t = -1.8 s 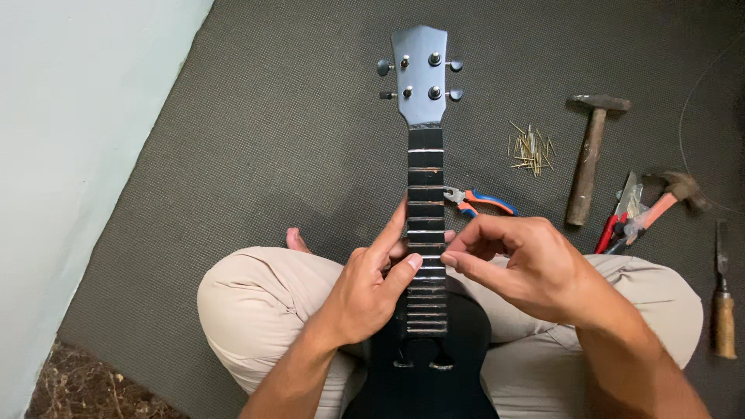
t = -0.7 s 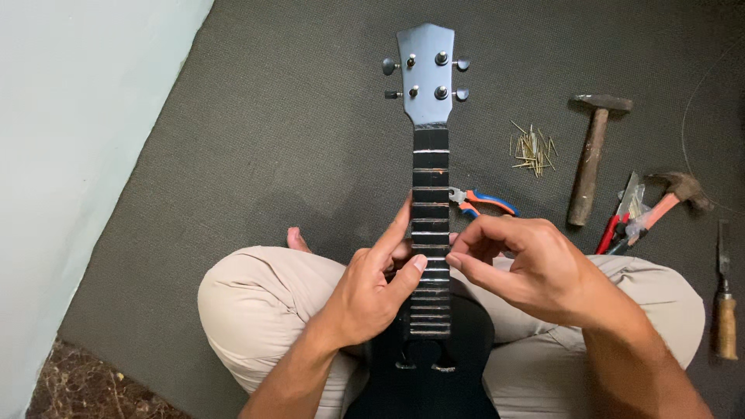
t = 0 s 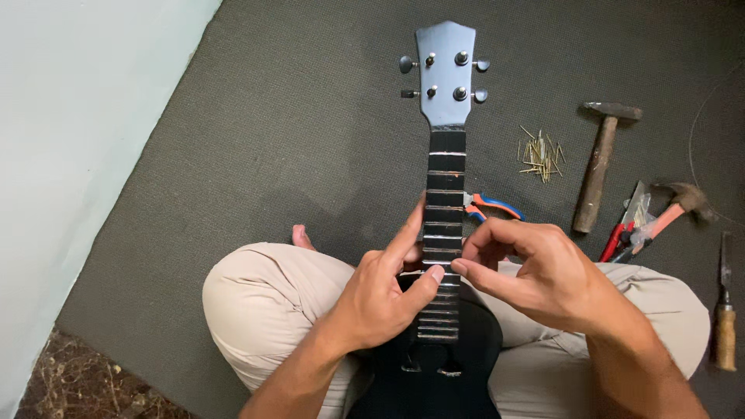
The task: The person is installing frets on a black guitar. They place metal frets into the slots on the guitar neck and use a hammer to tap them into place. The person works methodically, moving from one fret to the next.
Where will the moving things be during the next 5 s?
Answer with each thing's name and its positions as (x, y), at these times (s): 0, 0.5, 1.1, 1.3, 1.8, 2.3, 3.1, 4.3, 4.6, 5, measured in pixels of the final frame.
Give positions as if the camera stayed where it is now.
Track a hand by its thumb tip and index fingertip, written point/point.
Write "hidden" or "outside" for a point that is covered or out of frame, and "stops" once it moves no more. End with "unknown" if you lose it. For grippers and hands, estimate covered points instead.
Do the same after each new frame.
wooden-handled cross-peen hammer: (601, 158) (601, 158) (601, 158) (601, 158) (601, 158) (601, 158) (601, 158) (653, 220) (549, 315) (538, 313)
right hand: (458, 272)/(470, 272) (462, 265)/(471, 271) (457, 263)/(468, 268) (456, 261)/(469, 268) (455, 261)/(468, 269) (454, 258)/(466, 267) (501, 253)/(495, 250) (641, 242)/(658, 284) (540, 335)/(569, 340) (530, 335)/(560, 335)

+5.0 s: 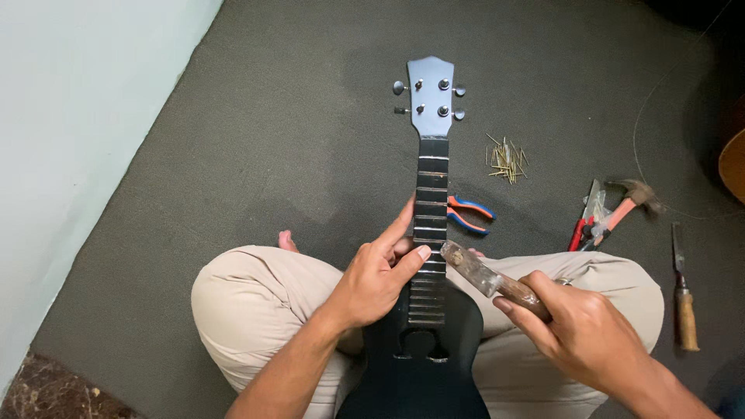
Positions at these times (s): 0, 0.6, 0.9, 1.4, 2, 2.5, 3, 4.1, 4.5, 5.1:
small black guitar (ukulele): (428, 279) (429, 280) (430, 280) (428, 278) (429, 280) (429, 281) (430, 281) (421, 279) (420, 274) (407, 263)
wooden-handled cross-peen hammer: (512, 290) (523, 297) (524, 297) (517, 294) (492, 290) (516, 297) (524, 304) (497, 218) (497, 211) (526, 208)
thin silver metal fret: (432, 253) (434, 253) (434, 252) (431, 250) (429, 251) (432, 252) (433, 253) (423, 252) (427, 246) (448, 238)
left hand: (424, 250)/(418, 193) (425, 251)/(419, 193) (425, 249)/(419, 193) (417, 250)/(413, 192) (414, 250)/(419, 194) (415, 251)/(417, 197) (416, 249)/(415, 195) (417, 256)/(417, 203) (418, 260)/(414, 196) (409, 241)/(386, 207)
right hand: (508, 313)/(534, 311) (515, 315)/(534, 313) (510, 316)/(532, 313) (508, 316)/(533, 322) (499, 321)/(519, 316) (505, 321)/(529, 321) (506, 319)/(529, 321) (440, 256)/(467, 249) (445, 253)/(478, 250) (471, 246)/(495, 234)

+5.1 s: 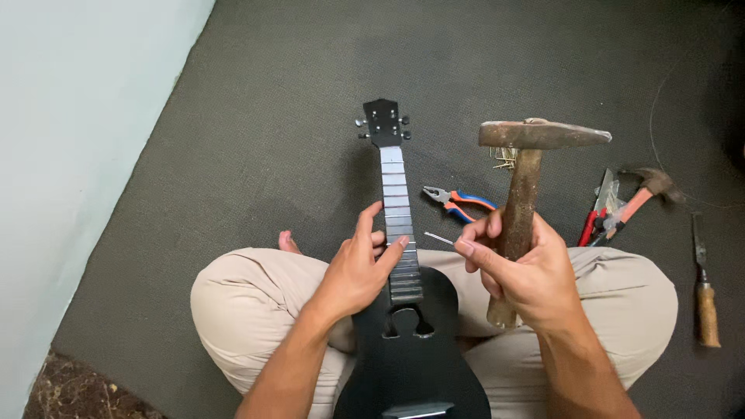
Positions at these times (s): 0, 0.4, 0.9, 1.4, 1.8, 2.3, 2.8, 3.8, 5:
wooden-handled cross-peen hammer: (519, 207) (530, 207) (514, 213) (500, 215) (544, 195) (599, 136) (594, 158) (576, 172) (566, 168)
thin silver metal fret: (441, 239) (446, 232) (434, 243) (431, 251) (425, 251) (426, 258) (427, 253) (410, 238) (427, 216)
left hand: (403, 242)/(380, 206) (413, 244)/(390, 207) (432, 254)/(431, 233) (431, 252)/(429, 243) (429, 254)/(429, 249) (422, 256)/(425, 250) (423, 256)/(437, 245) (410, 243)/(418, 237) (380, 201)/(382, 180)
right hand: (465, 246)/(490, 233) (467, 238)/(494, 229) (453, 247)/(480, 236) (447, 256)/(470, 242) (523, 211)/(520, 222) (590, 153)/(605, 158) (581, 168)/(606, 167) (563, 195)/(590, 179) (442, 221)/(438, 215)

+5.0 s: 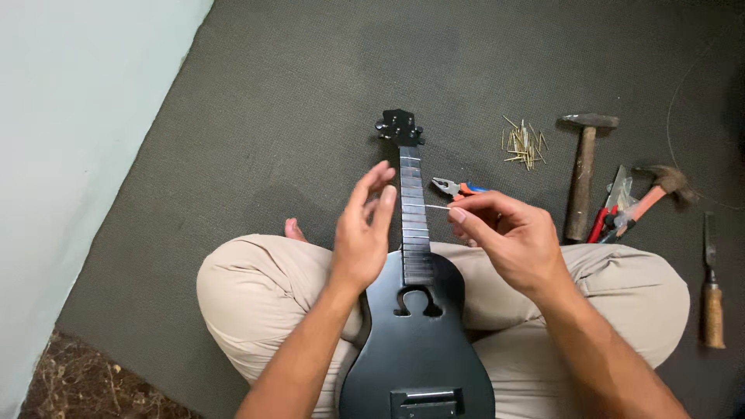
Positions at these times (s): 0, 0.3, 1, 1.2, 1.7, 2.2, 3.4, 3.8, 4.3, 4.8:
small black guitar (ukulele): (416, 247) (418, 247) (425, 260) (425, 265) (429, 264) (426, 263) (433, 258) stops
thin silver metal fret: (439, 207) (440, 209) (444, 190) (450, 175) (440, 187) stops
left hand: (391, 190)/(393, 169) (424, 224)/(392, 185) (427, 217)/(414, 165) (423, 213)/(412, 145) (432, 213)/(428, 138) (418, 195)/(428, 137) (408, 182)/(431, 140) (415, 186)/(434, 144) stops
right hand: (454, 213)/(451, 206) (457, 213)/(449, 206) (468, 192)/(468, 190) (467, 184)/(471, 178) (465, 198)/(463, 183) (466, 195)/(457, 185) (469, 193)/(471, 194) (469, 202)/(474, 202) (466, 198)/(471, 201) (480, 190)/(470, 197)

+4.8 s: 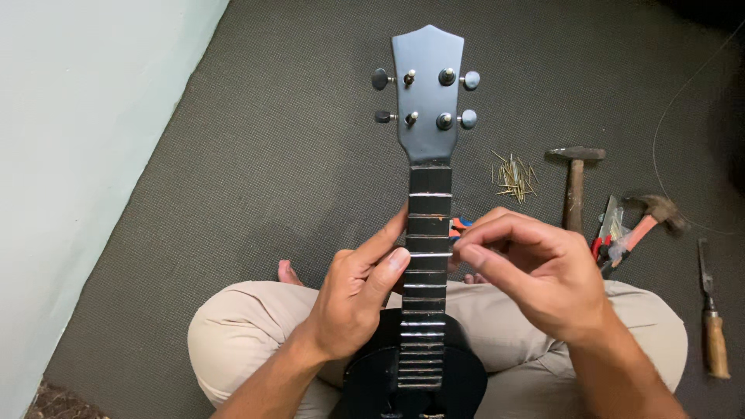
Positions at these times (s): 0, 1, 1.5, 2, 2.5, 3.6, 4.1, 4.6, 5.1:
thin silver metal fret: (431, 254) (431, 267) (433, 267) (431, 296) (426, 291) stops
left hand: (402, 252)/(416, 201) (408, 269)/(421, 208) (408, 267)/(416, 208) (403, 283)/(418, 222) (403, 298)/(415, 224) stops
right hand: (470, 251)/(460, 257) (455, 273)/(458, 270) (467, 267)/(456, 264) (462, 300)/(464, 298) (448, 298)/(455, 295) (449, 295)/(459, 292) stops

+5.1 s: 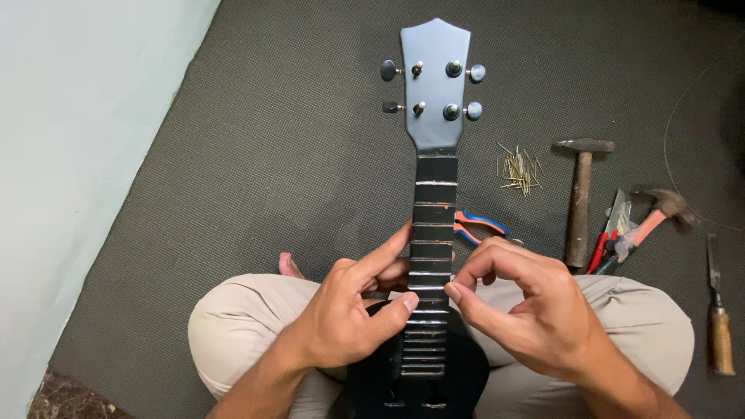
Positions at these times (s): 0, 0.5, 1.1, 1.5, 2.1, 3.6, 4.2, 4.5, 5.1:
left hand: (411, 296)/(418, 219) (423, 297)/(422, 217) (423, 295)/(424, 219) (423, 297)/(421, 218) (421, 296)/(420, 219) (426, 293)/(422, 217) (429, 302)/(420, 219) (423, 290)/(419, 218) (423, 292)/(422, 218)

